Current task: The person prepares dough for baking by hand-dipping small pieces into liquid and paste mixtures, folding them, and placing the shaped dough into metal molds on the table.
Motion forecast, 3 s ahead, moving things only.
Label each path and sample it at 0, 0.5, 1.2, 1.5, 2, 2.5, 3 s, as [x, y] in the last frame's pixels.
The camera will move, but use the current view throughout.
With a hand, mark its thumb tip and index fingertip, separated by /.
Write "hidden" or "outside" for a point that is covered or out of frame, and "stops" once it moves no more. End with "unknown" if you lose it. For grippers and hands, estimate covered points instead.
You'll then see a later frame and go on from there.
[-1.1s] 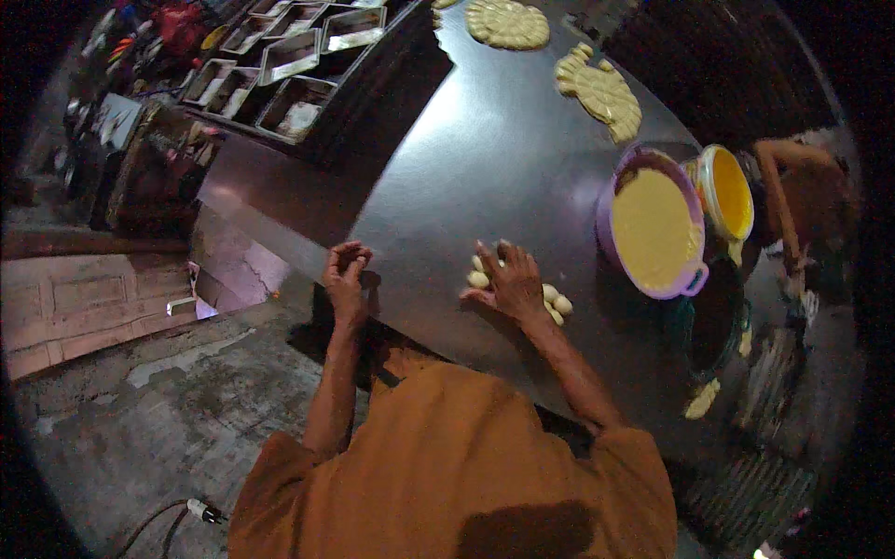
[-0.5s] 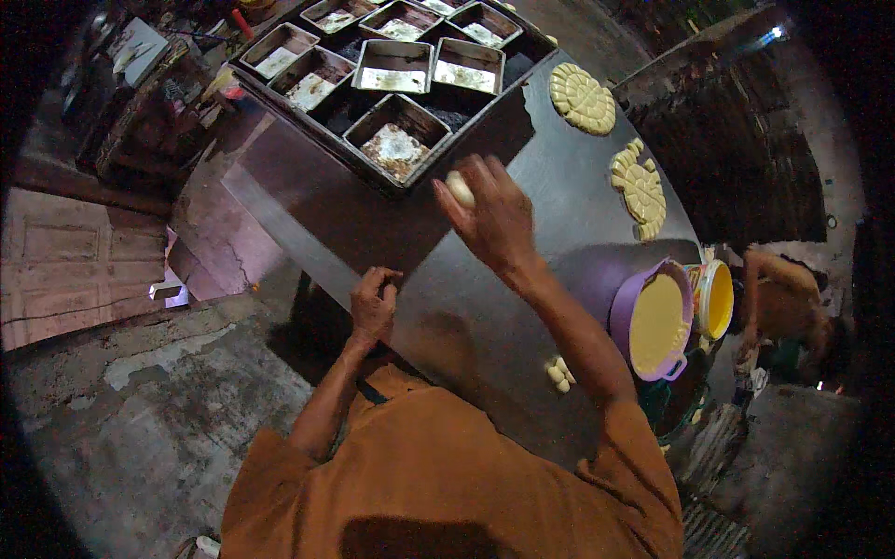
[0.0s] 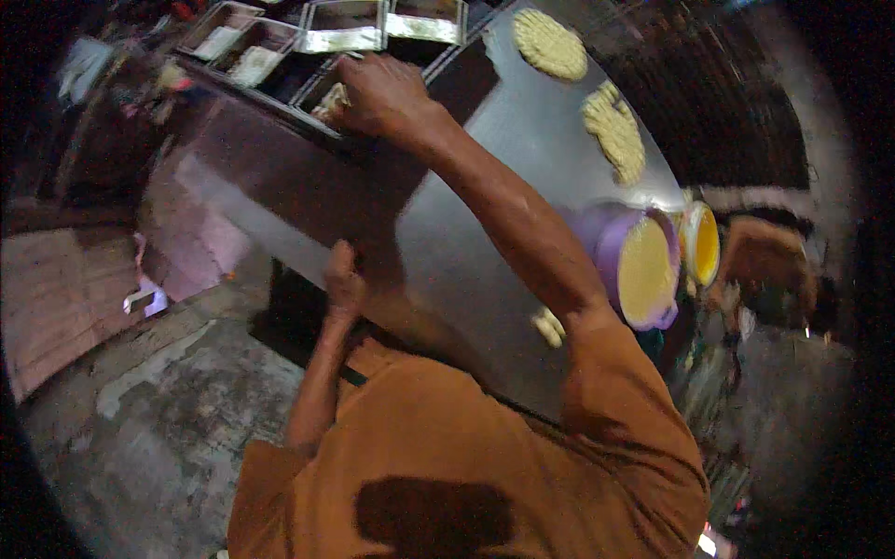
bunch of small dough balls: [333, 102] [350, 112] stops
bunch of small dough balls: [548, 326] [542, 325] [430, 132] [356, 97] [254, 63] [261, 60] [261, 60]
left hand: [354, 263]/[357, 252] [352, 252]/[355, 241] [362, 262]/[362, 250] [377, 266]/[371, 253] [357, 263]/[349, 248] [513, 159]/[513, 160] [590, 129]/[571, 128]
right hand: [334, 109]/[350, 72] [534, 330]/[551, 309] [410, 129]/[421, 125] [226, 44]/[252, 21] [277, 52]/[295, 33] [599, 163]/[608, 172] [618, 165]/[624, 195]

